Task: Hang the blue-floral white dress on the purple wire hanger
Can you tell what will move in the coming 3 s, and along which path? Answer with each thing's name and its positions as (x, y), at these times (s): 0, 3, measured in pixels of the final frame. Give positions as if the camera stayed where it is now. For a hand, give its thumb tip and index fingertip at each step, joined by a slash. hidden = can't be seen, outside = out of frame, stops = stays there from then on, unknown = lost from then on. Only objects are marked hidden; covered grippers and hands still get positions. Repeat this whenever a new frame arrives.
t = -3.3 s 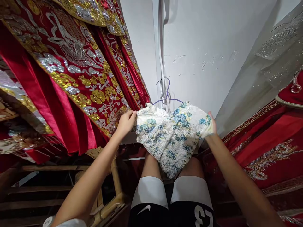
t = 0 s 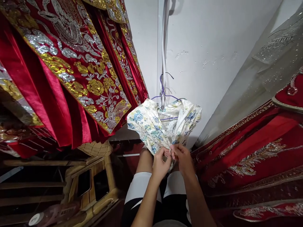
blue-floral white dress: (163, 131) (171, 160)
left hand: (170, 153)/(171, 155) (162, 169)/(154, 169)
right hand: (170, 144)/(173, 151) (177, 146)/(178, 149)

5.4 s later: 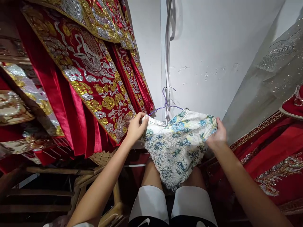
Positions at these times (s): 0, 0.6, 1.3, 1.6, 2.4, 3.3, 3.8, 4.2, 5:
blue-floral white dress: (176, 144) (155, 180) (164, 144) (165, 139) (165, 145) (167, 143) (168, 140) (169, 140) (168, 136)
purple wire hanger: (167, 107) (135, 142) (178, 106) (172, 102) (169, 109) stops
left hand: (148, 117)/(147, 117) (138, 110)/(142, 125) (142, 128)/(153, 130) (150, 140)/(153, 137) (166, 162)/(161, 153) (160, 162)/(153, 157) (171, 168)/(172, 169) (174, 169)/(175, 174) (170, 164)/(171, 166)
right hand: (216, 113)/(207, 113) (173, 162)/(162, 150) (196, 126)/(200, 112) (192, 122)/(195, 107) (176, 156)/(178, 162) (173, 163)/(175, 176) (169, 167)/(172, 177) (175, 164)/(176, 174) (175, 125)/(173, 129)

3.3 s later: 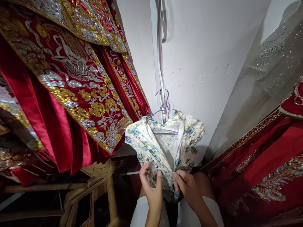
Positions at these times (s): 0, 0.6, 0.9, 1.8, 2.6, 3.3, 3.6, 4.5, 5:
blue-floral white dress: (164, 149) (166, 146) (167, 146) (166, 142) (166, 142) (179, 188) (183, 188) (164, 156) (167, 155)
purple wire hanger: (165, 113) (165, 113) (165, 113) (165, 113) (165, 113) (165, 113) (165, 113) (165, 113) (169, 120)
left hand: (158, 171)/(150, 165) (171, 177)/(171, 178) (174, 178)/(175, 183) (169, 172)/(171, 175) (124, 139)/(126, 137) (180, 174)/(181, 176) (185, 180)/(188, 169) (138, 154)/(137, 155) (138, 135)/(136, 139)
right hand: (172, 171)/(175, 186) (168, 177)/(172, 188) (174, 173)/(176, 184) (172, 130)/(170, 135) (176, 160)/(177, 167) (184, 166)/(180, 177) (183, 162)/(180, 180) (178, 128)/(172, 120) (191, 135)/(186, 134)

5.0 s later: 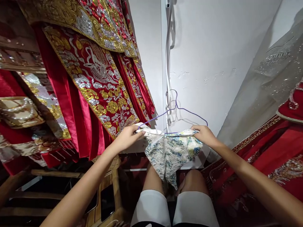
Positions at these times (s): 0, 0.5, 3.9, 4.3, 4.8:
blue-floral white dress: (170, 151) (166, 150) (159, 146) (161, 148) (171, 141)
purple wire hanger: (174, 118) (174, 119) (167, 115) stops
left hand: (145, 131)/(143, 135) (140, 127)/(135, 132) (154, 163)/(156, 156) (157, 159)/(152, 153) (173, 171)/(169, 162)
right hand: (194, 134)/(189, 133) (190, 138)/(188, 138) (165, 169)/(170, 170) (178, 164)/(177, 174) (176, 169)/(177, 176)

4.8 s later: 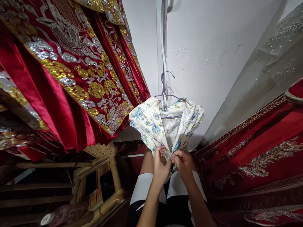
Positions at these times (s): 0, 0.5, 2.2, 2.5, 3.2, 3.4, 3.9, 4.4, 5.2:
blue-floral white dress: (167, 129) (162, 131) (160, 127) (170, 132) (173, 144) (177, 157) (171, 171) (165, 145) (172, 144)
left hand: (169, 157)/(165, 149) (170, 163)/(169, 166) (125, 113)/(125, 115) (139, 134)/(139, 136) (158, 142)/(160, 144) (179, 151)/(180, 152) (164, 153)/(161, 163) (156, 163)/(155, 165) (155, 145)/(146, 151)
right hand: (173, 156)/(173, 162) (175, 128)/(177, 134) (168, 132)/(170, 138) (173, 140)/(174, 148) unknown

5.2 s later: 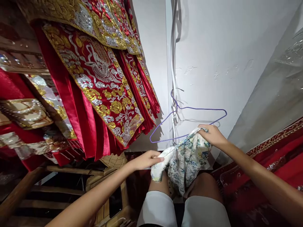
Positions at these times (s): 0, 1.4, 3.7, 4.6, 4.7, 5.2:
blue-floral white dress: (184, 159) (176, 147) (183, 135) (168, 151) (173, 144) (179, 149)
purple wire hanger: (182, 118) (182, 118) (153, 109) (180, 115) (186, 108) (179, 113)
left hand: (166, 158)/(156, 164) (150, 112)/(152, 112) (153, 114)/(150, 122) (151, 140)/(161, 135) (147, 152)/(160, 147) (179, 175)/(174, 160)
right hand: (198, 130)/(198, 135) (190, 139)/(192, 142) (220, 109)/(194, 109) (202, 139)/(203, 122) (202, 132)/(206, 117) (201, 164)/(202, 158)

